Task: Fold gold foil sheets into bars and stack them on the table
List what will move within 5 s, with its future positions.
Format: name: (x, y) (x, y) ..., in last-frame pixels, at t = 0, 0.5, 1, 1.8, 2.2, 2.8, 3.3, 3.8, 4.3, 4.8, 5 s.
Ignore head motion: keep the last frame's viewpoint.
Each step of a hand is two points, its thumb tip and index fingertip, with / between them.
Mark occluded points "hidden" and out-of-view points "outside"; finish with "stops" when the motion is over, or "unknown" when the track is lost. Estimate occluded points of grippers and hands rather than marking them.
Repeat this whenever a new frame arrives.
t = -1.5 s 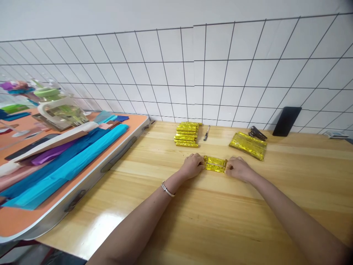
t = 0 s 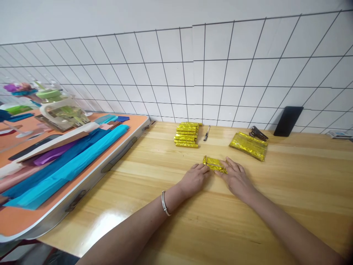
folded gold foil sheet: (215, 164) (216, 164) (215, 165) (217, 165) (217, 165) (219, 169) (217, 171) (218, 172) (219, 176) (220, 184) (220, 183)
left hand: (207, 179)/(214, 174) (204, 173)/(211, 173) (203, 171)/(208, 171) (205, 170)/(206, 171) (204, 169)/(209, 168) (204, 174)/(210, 173) (204, 177)/(207, 174) (204, 176)/(208, 176) (204, 180)/(209, 180) (205, 186)/(208, 187) (207, 187)/(208, 186)
right hand: (230, 177)/(216, 173) (237, 180)/(224, 173) (234, 178)/(226, 174) (235, 178)/(229, 175) (234, 178)/(231, 172) (234, 179)/(232, 180) (235, 181)/(232, 182) (234, 181)/(229, 179) (236, 187)/(232, 185) (238, 192)/(236, 192) (236, 189)/(237, 192)

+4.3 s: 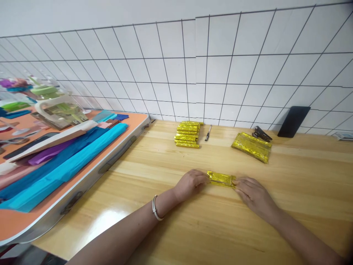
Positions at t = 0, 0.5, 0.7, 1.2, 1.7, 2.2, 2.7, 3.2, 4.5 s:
folded gold foil sheet: (221, 179) (223, 187) (223, 186) (224, 188) (223, 185) (223, 187) (223, 187) (223, 188) (222, 182)
left hand: (205, 183)/(211, 183) (207, 189)/(210, 190) (209, 191)/(209, 190) (208, 188)/(209, 188) (208, 181)/(210, 183) (207, 183)/(208, 186) (208, 183)/(207, 184) (207, 184)/(208, 187) (209, 179)/(212, 178)
right hand: (240, 190)/(235, 189) (241, 196)/(239, 197) (240, 193)/(240, 196) (241, 193)/(242, 197) (238, 187)/(241, 191) (238, 187)/(241, 191) (239, 189)/(239, 192) (239, 189)/(242, 193) (241, 189)/(237, 188)

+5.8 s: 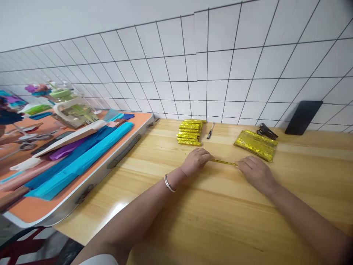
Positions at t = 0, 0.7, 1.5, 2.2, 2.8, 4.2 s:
folded gold foil sheet: (224, 162) (224, 167) stops
left hand: (209, 160)/(214, 160) (213, 170)/(215, 169) (229, 183)/(226, 169) (223, 184)/(226, 169) (222, 176)/(223, 165) (213, 170)/(216, 166)
right hand: (240, 168)/(237, 166) (243, 173)/(236, 173) (242, 185)/(236, 171) (229, 184)/(225, 167) (228, 176)/(226, 165) (237, 176)/(236, 167)

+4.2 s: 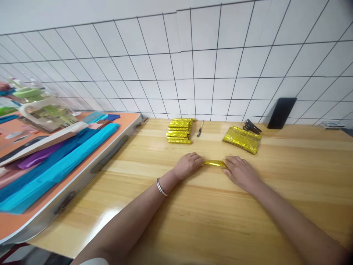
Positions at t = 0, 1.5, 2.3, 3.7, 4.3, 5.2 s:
folded gold foil sheet: (215, 163) (212, 163) (213, 162) (216, 165) (220, 169) (218, 173)
left hand: (203, 165)/(206, 161) (198, 146)/(207, 152) (207, 148)/(211, 155) (209, 169)/(211, 169) (205, 174)/(209, 171) (206, 175)/(207, 175)
right hand: (225, 169)/(224, 161) (217, 172)/(217, 178) (216, 172)/(222, 179) (228, 173)/(224, 171) (232, 178)/(228, 177) (234, 181)/(230, 179)

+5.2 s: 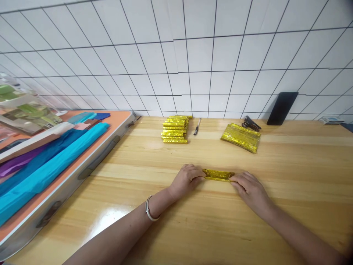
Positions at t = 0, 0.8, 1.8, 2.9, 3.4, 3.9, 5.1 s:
folded gold foil sheet: (217, 175) (218, 174) (219, 179) (218, 166) (217, 170) (219, 163) (213, 167)
left hand: (204, 178)/(206, 177) (205, 178)/(207, 176) (205, 177)/(203, 174) (212, 168)/(212, 165) (214, 161)/(212, 163) (213, 147)/(210, 154) (199, 169)/(202, 168)
right hand: (235, 184)/(230, 182) (236, 184)/(232, 183) (233, 181)/(234, 182) (229, 172)/(224, 169) (223, 173)/(222, 176) (223, 167)/(223, 171) (230, 174)/(222, 170)

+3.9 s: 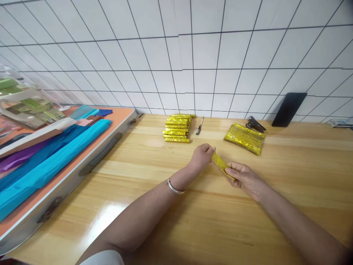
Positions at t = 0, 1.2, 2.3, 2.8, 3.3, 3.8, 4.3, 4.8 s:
folded gold foil sheet: (222, 165) (216, 169) stops
left hand: (216, 148)/(213, 154) (201, 170)/(204, 169) (202, 170)/(202, 172) (200, 169)/(200, 171) (200, 170)/(199, 169) (200, 171)/(204, 173) (206, 183)/(209, 179) (212, 190)/(211, 181)
right hand: (227, 169)/(227, 173) (233, 176)/(225, 171) (229, 175)/(229, 179) (229, 172)/(232, 177) (228, 173)/(231, 176) (229, 173)/(234, 176) (231, 173)/(232, 175) (224, 189)/(218, 178)

